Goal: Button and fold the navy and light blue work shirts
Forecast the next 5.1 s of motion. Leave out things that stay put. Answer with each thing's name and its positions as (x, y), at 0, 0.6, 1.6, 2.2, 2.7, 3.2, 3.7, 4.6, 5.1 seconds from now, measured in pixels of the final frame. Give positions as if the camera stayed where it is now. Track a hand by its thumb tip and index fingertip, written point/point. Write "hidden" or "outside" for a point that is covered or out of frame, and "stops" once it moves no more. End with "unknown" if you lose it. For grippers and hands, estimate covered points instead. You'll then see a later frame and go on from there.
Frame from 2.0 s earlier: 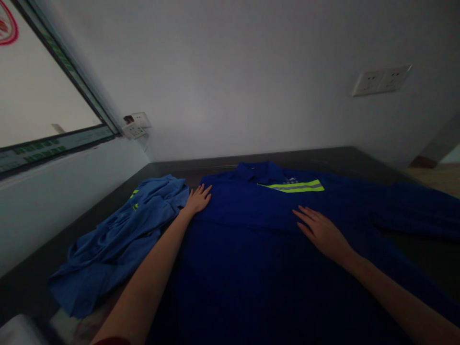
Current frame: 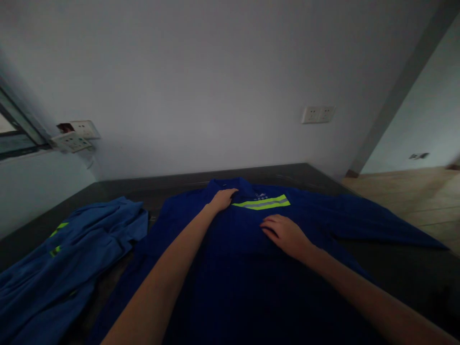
left hand: (229, 198)/(239, 191) (222, 198)/(227, 201) (226, 207)/(230, 204) (215, 206)/(220, 205) (212, 202)/(213, 196) (205, 199)/(212, 199) (209, 195)/(209, 197) (207, 196)/(202, 201) (208, 199)/(207, 200)
right hand: (264, 228)/(259, 227) (233, 198)/(239, 194) (239, 197)/(237, 197) (229, 210)/(228, 205) (229, 212)/(228, 204) (230, 212)/(228, 204) (231, 208)/(230, 206) stops

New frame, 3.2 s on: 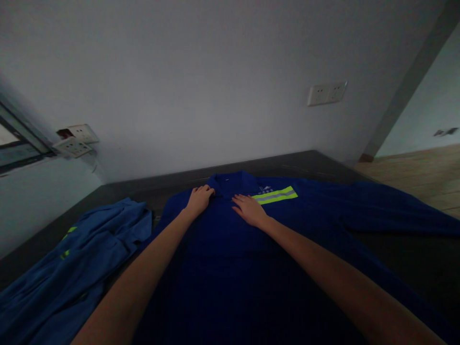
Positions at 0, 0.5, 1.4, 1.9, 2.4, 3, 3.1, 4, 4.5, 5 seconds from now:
left hand: (207, 196)/(215, 195) (211, 192)/(211, 194) (208, 193)/(204, 198) (210, 196)/(209, 197) (219, 190)/(216, 183) (212, 188)/(213, 181) (211, 187)/(215, 179) (217, 182)/(218, 179) (217, 186)/(215, 181) (215, 183)/(214, 176)

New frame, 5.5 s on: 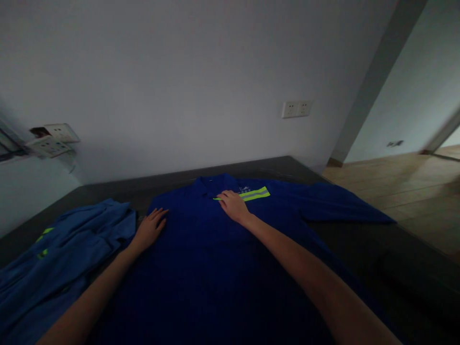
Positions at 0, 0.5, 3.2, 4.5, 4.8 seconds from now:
navy blue work shirt: (224, 249) (223, 251) (229, 242) (221, 254) (215, 256)
left hand: (165, 218)/(168, 209) (167, 223)/(169, 210) (298, 232)/(301, 219) (306, 230)/(304, 217) (306, 229)/(304, 217)
right hand: (220, 202)/(217, 198) (246, 225)/(244, 211) (352, 163)/(356, 153) (193, 226)/(194, 208) (204, 204)/(194, 188)

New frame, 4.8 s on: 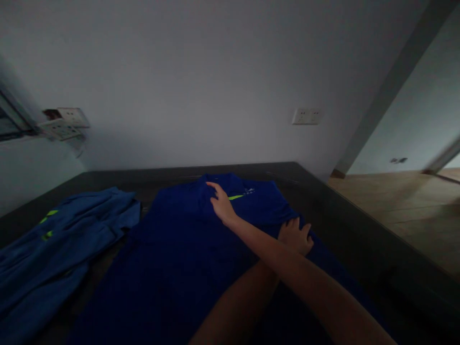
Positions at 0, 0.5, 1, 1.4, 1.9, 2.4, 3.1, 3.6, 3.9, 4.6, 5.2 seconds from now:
navy blue work shirt: (219, 254) (221, 255) (225, 256) (225, 248) (226, 244) (227, 246) (234, 242) (230, 245) (228, 245) (231, 260) (221, 257)
left hand: (312, 236)/(309, 224) (311, 236)/(310, 224) (290, 209)/(293, 207) (282, 198)/(283, 193) (281, 191)/(279, 185) (273, 184)/(270, 185) (276, 179)/(274, 178) (284, 200)/(278, 192) (281, 197)/(278, 192) (183, 210)/(184, 209) (181, 230)/(174, 231)
right hand: (212, 201)/(203, 184) (207, 257)/(193, 256) (305, 210)/(296, 203) (300, 220)/(293, 216) (305, 221)/(298, 218) (306, 217)/(298, 213) (311, 218)/(303, 212) (302, 215)/(291, 208) (294, 223)/(289, 213) (294, 222)/(288, 212) (266, 201)/(268, 192)

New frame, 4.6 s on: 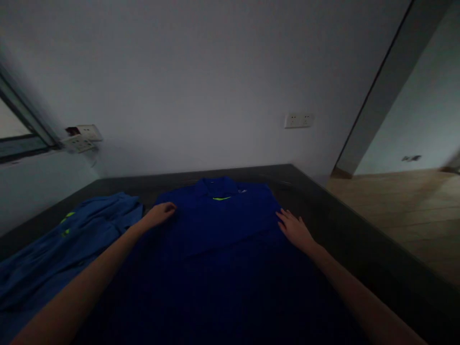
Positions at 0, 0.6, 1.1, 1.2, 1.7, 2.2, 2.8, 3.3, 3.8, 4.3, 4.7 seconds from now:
navy blue work shirt: (219, 257) (211, 254) (214, 254) (214, 253) (211, 250) (210, 251) (211, 249) stops
left hand: (177, 211)/(179, 211) (174, 229)/(169, 230) (167, 231)/(166, 230) (166, 231)/(164, 232) (168, 224)/(166, 226) (166, 224)/(167, 222) (197, 234)/(201, 220) stops
right hand: (279, 221)/(276, 212) (256, 202)/(259, 194) (262, 187)/(259, 185) (261, 187)/(256, 184) (259, 186)/(259, 186) (259, 186)/(258, 185) (255, 199)/(256, 192) (266, 188)/(268, 180) (268, 198)/(274, 200) (272, 194)/(272, 195) (260, 197)/(262, 192)

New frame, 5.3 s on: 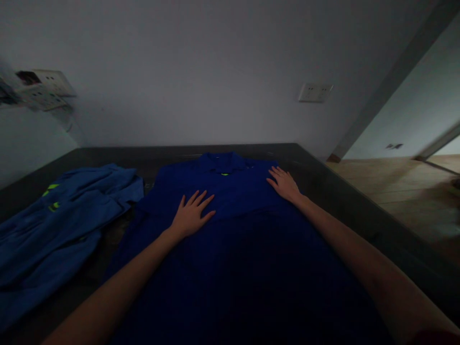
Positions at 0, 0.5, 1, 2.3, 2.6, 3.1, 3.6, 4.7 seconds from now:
navy blue work shirt: (226, 225) (233, 242) (242, 285) (242, 286) (241, 288) (249, 301) (236, 298) (240, 292)
left hand: (215, 212)/(215, 195) (205, 212)/(210, 204) outside outside outside outside/(106, 327) outside outside/(79, 309)
right hand: (269, 181)/(269, 171) (278, 188)/(275, 181) outside outside outside outside outside outside

